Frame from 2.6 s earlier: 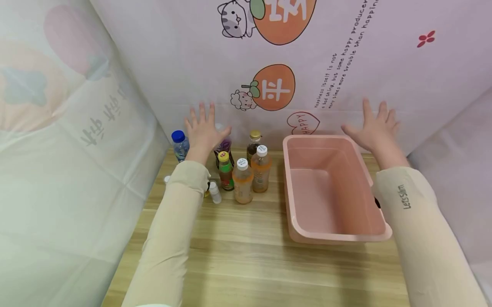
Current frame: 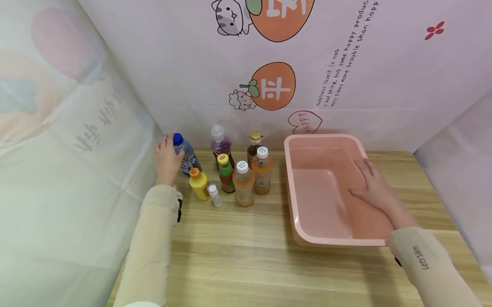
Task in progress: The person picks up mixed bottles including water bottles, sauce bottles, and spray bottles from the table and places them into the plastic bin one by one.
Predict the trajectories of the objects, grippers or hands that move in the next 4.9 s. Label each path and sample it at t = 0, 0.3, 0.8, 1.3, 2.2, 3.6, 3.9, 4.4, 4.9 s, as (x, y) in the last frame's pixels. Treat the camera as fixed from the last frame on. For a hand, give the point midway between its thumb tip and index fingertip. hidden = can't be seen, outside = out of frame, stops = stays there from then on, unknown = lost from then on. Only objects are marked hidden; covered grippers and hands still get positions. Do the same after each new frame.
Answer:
blue-capped drink bottle: (186, 156) (186, 156) (187, 156) (187, 158) (184, 147) (237, 91) (269, 95) (318, 121) (321, 145)

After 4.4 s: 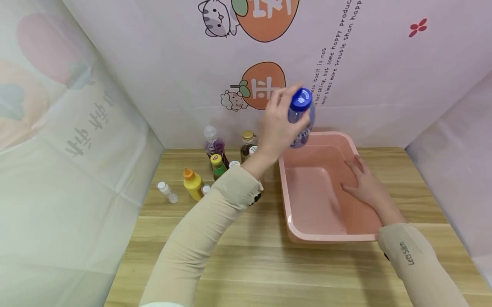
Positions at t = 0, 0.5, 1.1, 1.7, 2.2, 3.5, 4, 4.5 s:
blue-capped drink bottle: (301, 119) (308, 143) (298, 156) (298, 157) (296, 161) (296, 162) (304, 159) (299, 159)
left hand: (310, 97) (317, 121) (307, 135) (304, 141) (302, 145) (302, 145) (301, 143) (300, 131)

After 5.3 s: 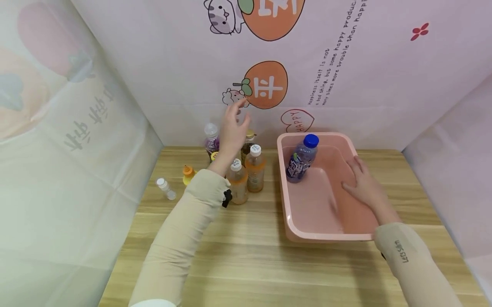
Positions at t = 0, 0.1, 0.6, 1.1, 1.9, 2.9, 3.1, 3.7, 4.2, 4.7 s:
purple drink bottle: (213, 144) (213, 144) (213, 144) (217, 145) (219, 145) (219, 148) (218, 148) (211, 142) (211, 127) (222, 114)
left hand: (253, 106) (243, 106) (215, 116) (213, 125) (218, 128) (218, 133) (217, 134) (209, 123) (209, 105) (221, 93)

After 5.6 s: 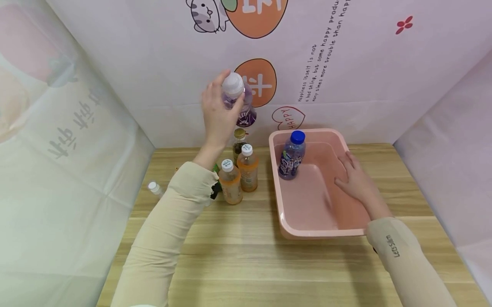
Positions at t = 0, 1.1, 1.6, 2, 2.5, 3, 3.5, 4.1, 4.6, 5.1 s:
purple drink bottle: (241, 101) (290, 136) (300, 158) (298, 168) (293, 171) stops
left hand: (241, 83) (298, 106) (315, 132) (314, 146) (306, 153) (302, 157) (303, 157) (304, 155) (301, 153) (297, 152)

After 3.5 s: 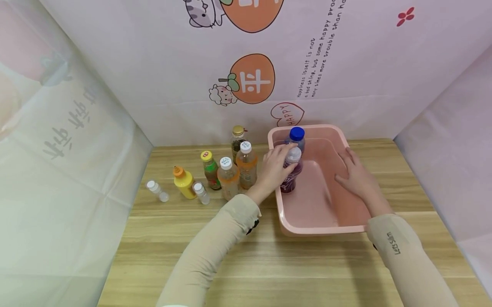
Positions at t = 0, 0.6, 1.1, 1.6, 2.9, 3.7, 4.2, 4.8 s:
left hand: (302, 154) (303, 152) (301, 150) (297, 149) (274, 130) (253, 136) (254, 140) (254, 143)

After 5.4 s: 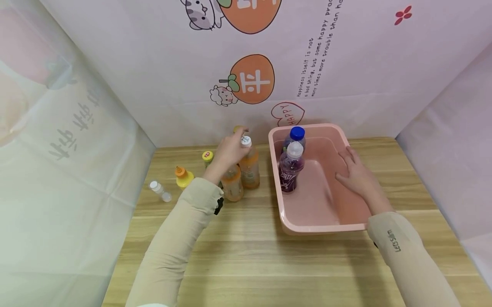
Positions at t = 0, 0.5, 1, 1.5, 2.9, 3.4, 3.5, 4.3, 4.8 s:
white-capped orange tea bottle: (249, 165) (250, 152) (255, 136) (264, 121) (323, 109) (325, 129) (325, 133) (317, 147) (316, 151)
left hand: (254, 138) (255, 124) (260, 106) (274, 92) (333, 88) (337, 110) (336, 114) (326, 130) (326, 133)

